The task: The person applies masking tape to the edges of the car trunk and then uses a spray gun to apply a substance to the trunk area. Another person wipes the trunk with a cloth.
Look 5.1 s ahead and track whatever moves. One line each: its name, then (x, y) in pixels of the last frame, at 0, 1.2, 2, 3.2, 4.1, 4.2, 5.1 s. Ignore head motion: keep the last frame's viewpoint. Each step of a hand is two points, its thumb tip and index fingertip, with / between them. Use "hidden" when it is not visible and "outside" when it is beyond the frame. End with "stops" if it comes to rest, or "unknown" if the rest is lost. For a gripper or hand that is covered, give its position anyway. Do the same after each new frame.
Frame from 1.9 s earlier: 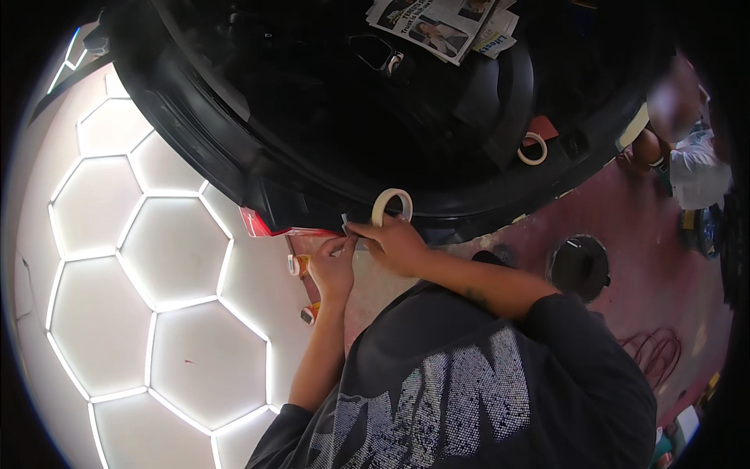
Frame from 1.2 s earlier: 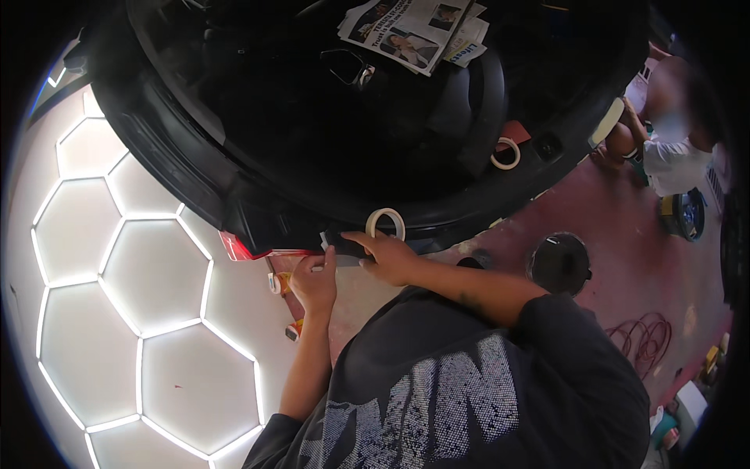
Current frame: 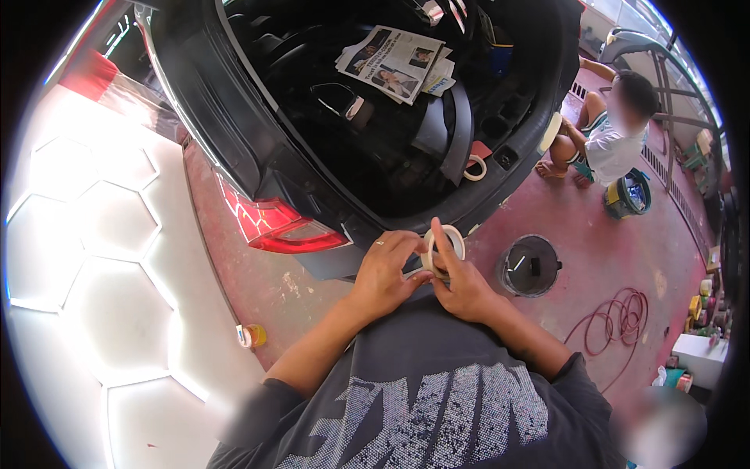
roll of masking tape: (444, 247) (396, 261) (406, 241) (384, 243) (372, 255) (370, 256) hidden
left hand: (426, 276)/(422, 249) (385, 275)/(377, 275) (368, 256)/(363, 243) (362, 299)/(355, 294) (358, 309)/(353, 305) stops
right hand: (438, 281)/(441, 216) (403, 273)/(381, 236) (384, 233)/(383, 239) (358, 225)/(363, 228) (351, 225)/(356, 234) stops

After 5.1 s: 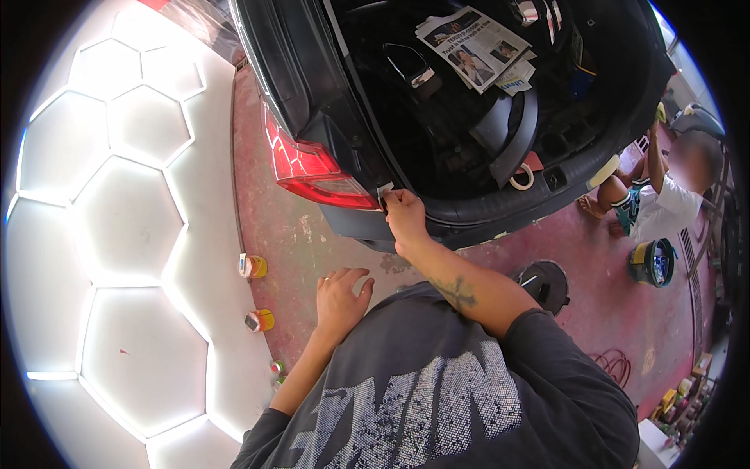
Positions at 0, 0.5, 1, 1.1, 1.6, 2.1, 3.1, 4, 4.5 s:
roll of masking tape: hidden hidden hidden hidden hidden hidden (394, 225) (420, 224) (435, 162)
right hand: (386, 190)/(383, 199) (388, 190)/(385, 199) (386, 191)/(383, 199) (386, 190)/(382, 199) (386, 187)/(381, 199) (386, 187)/(381, 197) (383, 189)/(382, 195) (404, 202)/(399, 200) (390, 189)/(403, 179)

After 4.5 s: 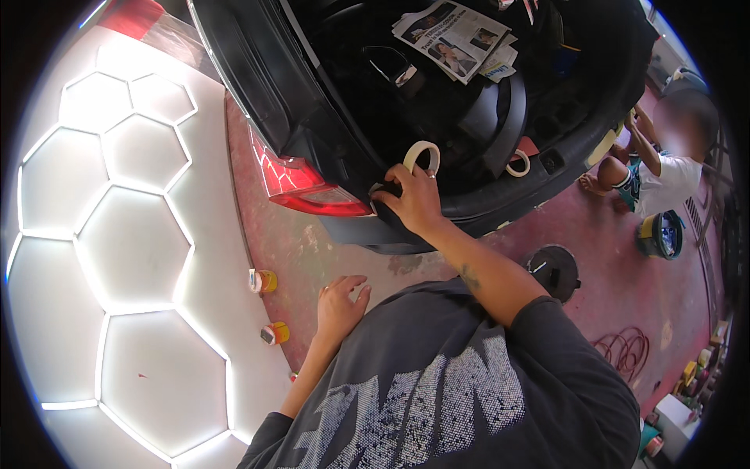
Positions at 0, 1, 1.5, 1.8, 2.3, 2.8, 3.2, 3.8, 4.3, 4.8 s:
roll of masking tape: (422, 161) (470, 241) (473, 233) (471, 229) (450, 246) (450, 259) (451, 259) (466, 252) (475, 221) (430, 217)
left hand: (368, 289)/(364, 282) (361, 172)/(377, 103) (369, 191)/(391, 134) (366, 194)/(405, 152) (365, 169)/(377, 135) (363, 190)/(365, 193) (361, 199)/(368, 197) (362, 211)/(366, 223) (423, 195)/(422, 175) (416, 247)/(407, 215)
right hand: (380, 194)/(391, 182) (443, 261)/(445, 246) (448, 251)/(450, 236) (447, 245)/(449, 232) (445, 256)/(448, 235) (443, 270)/(445, 251) (444, 269)/(447, 252) (461, 259)/(464, 243) (477, 240)/(478, 222) (435, 254)/(427, 223)

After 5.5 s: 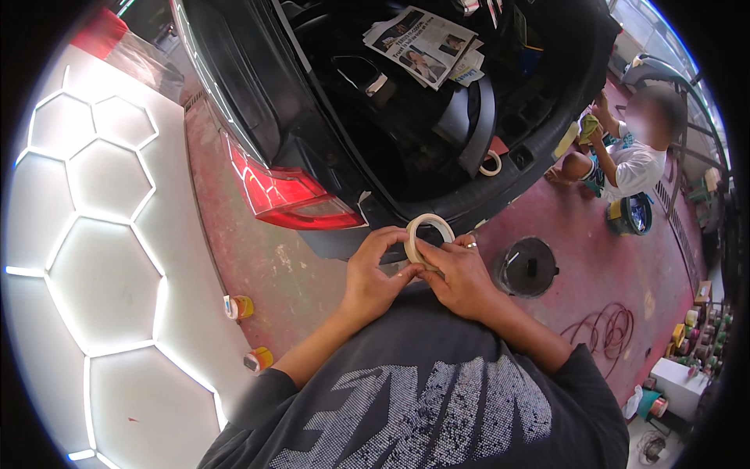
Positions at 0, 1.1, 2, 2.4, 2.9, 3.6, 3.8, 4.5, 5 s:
roll of masking tape: (430, 239) (413, 242) (417, 246) (460, 208) (419, 250) (402, 237) (393, 237) stops
short strip of masking tape: hidden hidden hidden (390, 232) (391, 226) (380, 204) (371, 203) stops
left hand: (420, 268)/(405, 240) (396, 257)/(387, 243) (401, 258)/(395, 260) (390, 243)/(385, 246) (382, 246)/(385, 237) (351, 267)/(348, 251) (343, 283)/(340, 269) stops
right hand: (423, 271)/(416, 246) (415, 274)/(403, 246) (419, 251)/(411, 217) (471, 193)/(473, 184) (395, 220)/(395, 228) (386, 207)/(389, 209) (376, 207)/(379, 209) stops

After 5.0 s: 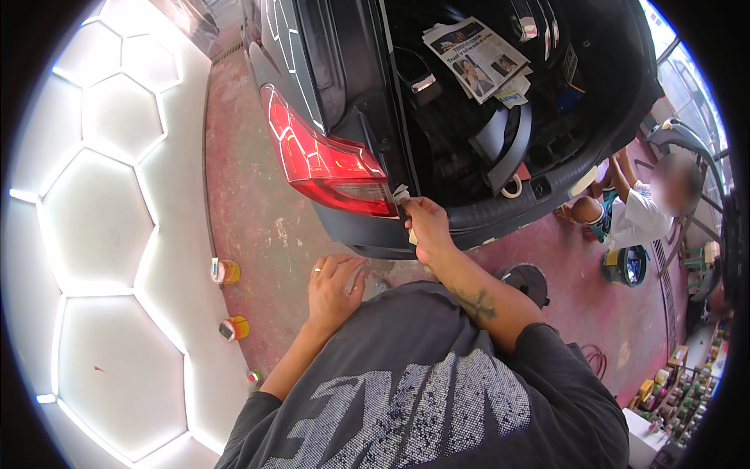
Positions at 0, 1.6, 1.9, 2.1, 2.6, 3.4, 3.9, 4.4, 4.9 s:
roll of masking tape: (414, 234) (413, 229) (413, 227) (412, 227) hidden hidden (431, 203) (441, 177) (433, 173)
right hand: (403, 202)/(405, 207) (409, 191)/(407, 197) (408, 190)/(408, 194) (409, 191)/(408, 195) (401, 194)/(409, 196) (404, 209)/(405, 196) (397, 214)/(403, 185) (405, 197)/(411, 191) (399, 189)/(415, 178)

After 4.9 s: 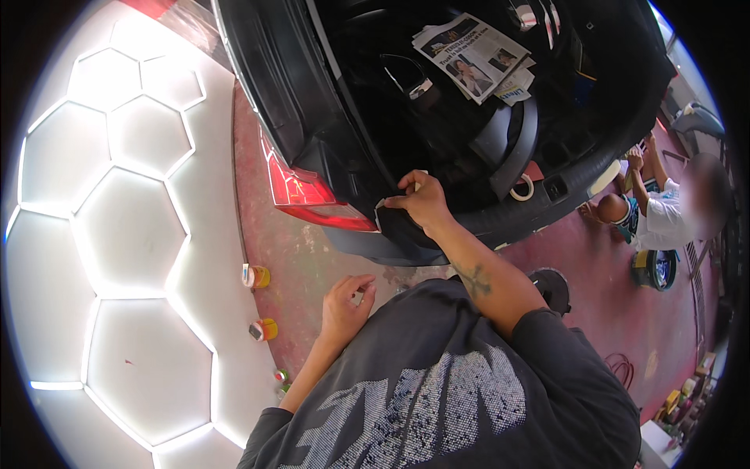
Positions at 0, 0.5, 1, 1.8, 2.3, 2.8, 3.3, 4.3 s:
roll of masking tape: (418, 184) (424, 175) (504, 248) hidden hidden hidden hidden outside
left hand: (372, 289)/(372, 278) (378, 284)/(380, 274) (396, 284)/(402, 269) (398, 199)/(416, 192) (406, 215)/(423, 222) (455, 294)/(460, 294) (415, 298)/(414, 287) (546, 444)/(552, 435)
right hand: (384, 203)/(401, 191) (381, 211)/(399, 177) (490, 244)/(504, 238) (514, 318)/(517, 318) (475, 340)/(476, 341) (406, 395)/(406, 394) (419, 416)/(419, 415) outside

